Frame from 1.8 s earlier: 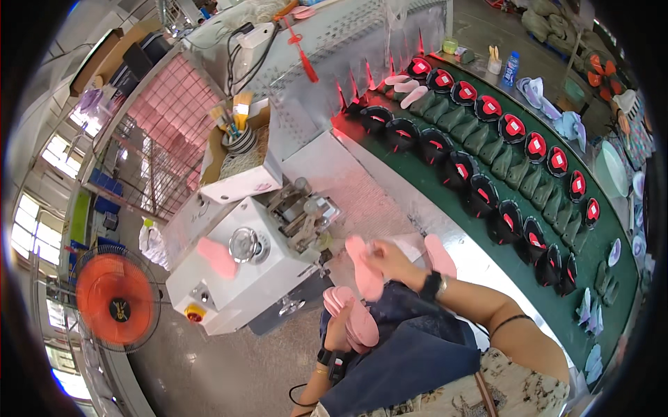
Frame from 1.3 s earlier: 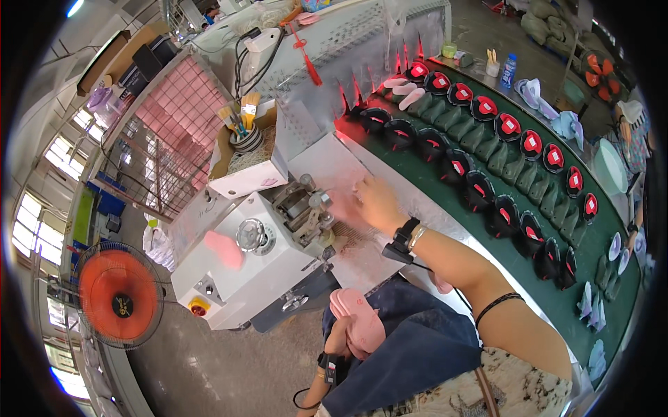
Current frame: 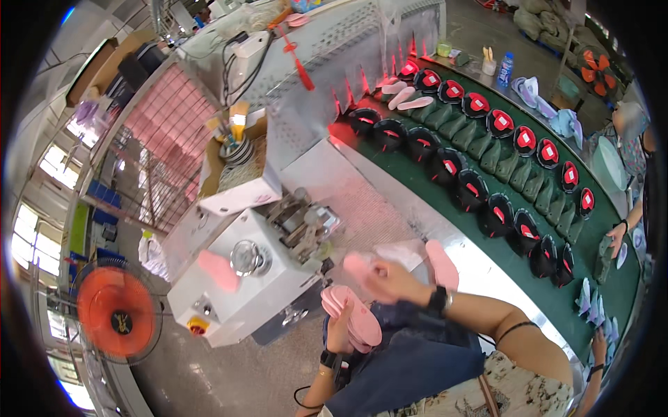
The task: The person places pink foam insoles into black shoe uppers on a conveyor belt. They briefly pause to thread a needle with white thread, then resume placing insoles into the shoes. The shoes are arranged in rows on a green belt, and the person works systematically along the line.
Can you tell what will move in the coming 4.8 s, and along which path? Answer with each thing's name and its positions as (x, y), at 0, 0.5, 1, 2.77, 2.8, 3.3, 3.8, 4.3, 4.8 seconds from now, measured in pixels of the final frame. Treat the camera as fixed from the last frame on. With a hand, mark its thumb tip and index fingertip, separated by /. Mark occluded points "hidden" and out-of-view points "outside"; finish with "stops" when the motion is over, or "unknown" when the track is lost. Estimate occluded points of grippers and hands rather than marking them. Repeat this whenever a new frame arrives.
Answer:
stack of pink foam insoles: (354, 317) (359, 336) (372, 333) (365, 340) (367, 339) (370, 330) (372, 351) (376, 362) (378, 346)
pink foam insole: (364, 274) (351, 223) (388, 143) (434, 102) stops
pink foam insole: hidden hidden hidden (375, 169) (389, 161) (447, 110) stops
pink foam insole: hidden hidden hidden hidden hidden hidden (388, 283) (370, 255) (436, 159)
left hand: (349, 305)/(356, 301) (356, 333)/(365, 319) (366, 330)/(373, 329) (354, 335)/(368, 334) (355, 333)/(368, 332) (366, 324)/(369, 323) (367, 344)/(376, 334) (370, 360)/(381, 347) (373, 345)/(378, 337)
right hand: (370, 277)/(369, 274) (358, 207)/(360, 196) (385, 156)/(391, 155) (373, 185)/(376, 188) (386, 175)/(389, 178) (396, 167)/(395, 167) (385, 280)/(384, 262) (377, 234)/(380, 223) (425, 166)/(429, 167)

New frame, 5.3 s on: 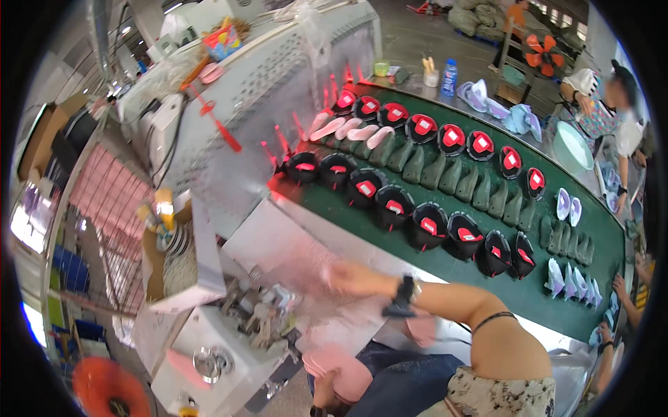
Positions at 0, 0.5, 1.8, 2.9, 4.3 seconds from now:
stack of pink foam insoles: (339, 371) (345, 401) (345, 378) (349, 404) outside
pink foam insole: hidden (308, 327) (399, 147) stops
pink foam insole: hidden hidden hidden (308, 318) (426, 163)
left hand: (335, 368)/(335, 358) (336, 398)/(349, 386) (336, 377)/(346, 370) (347, 404)/(356, 390) (357, 415)/(376, 406)
right hand: (326, 283)/(330, 283) (302, 302)/(310, 295) (344, 210)/(344, 208) (307, 298)/(314, 291) (321, 312)/(327, 301)

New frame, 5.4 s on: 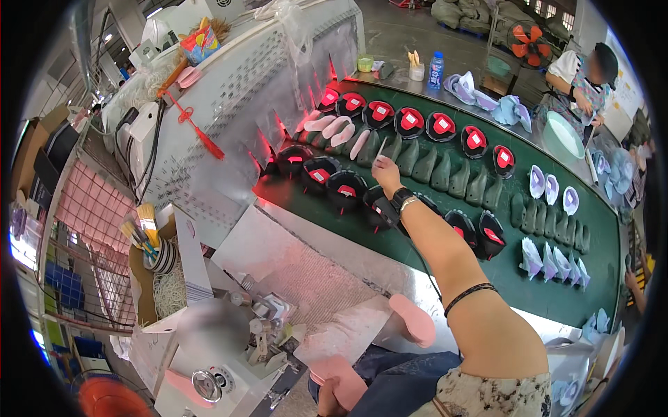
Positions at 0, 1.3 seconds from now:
stack of pink foam insoles: (339, 381) (349, 406)
pink foam insole: (380, 151) (375, 168)
left hand: (332, 375)/(345, 373) (335, 405)/(348, 392)
right hand: (371, 167)/(372, 160) (282, 310)/(287, 299)

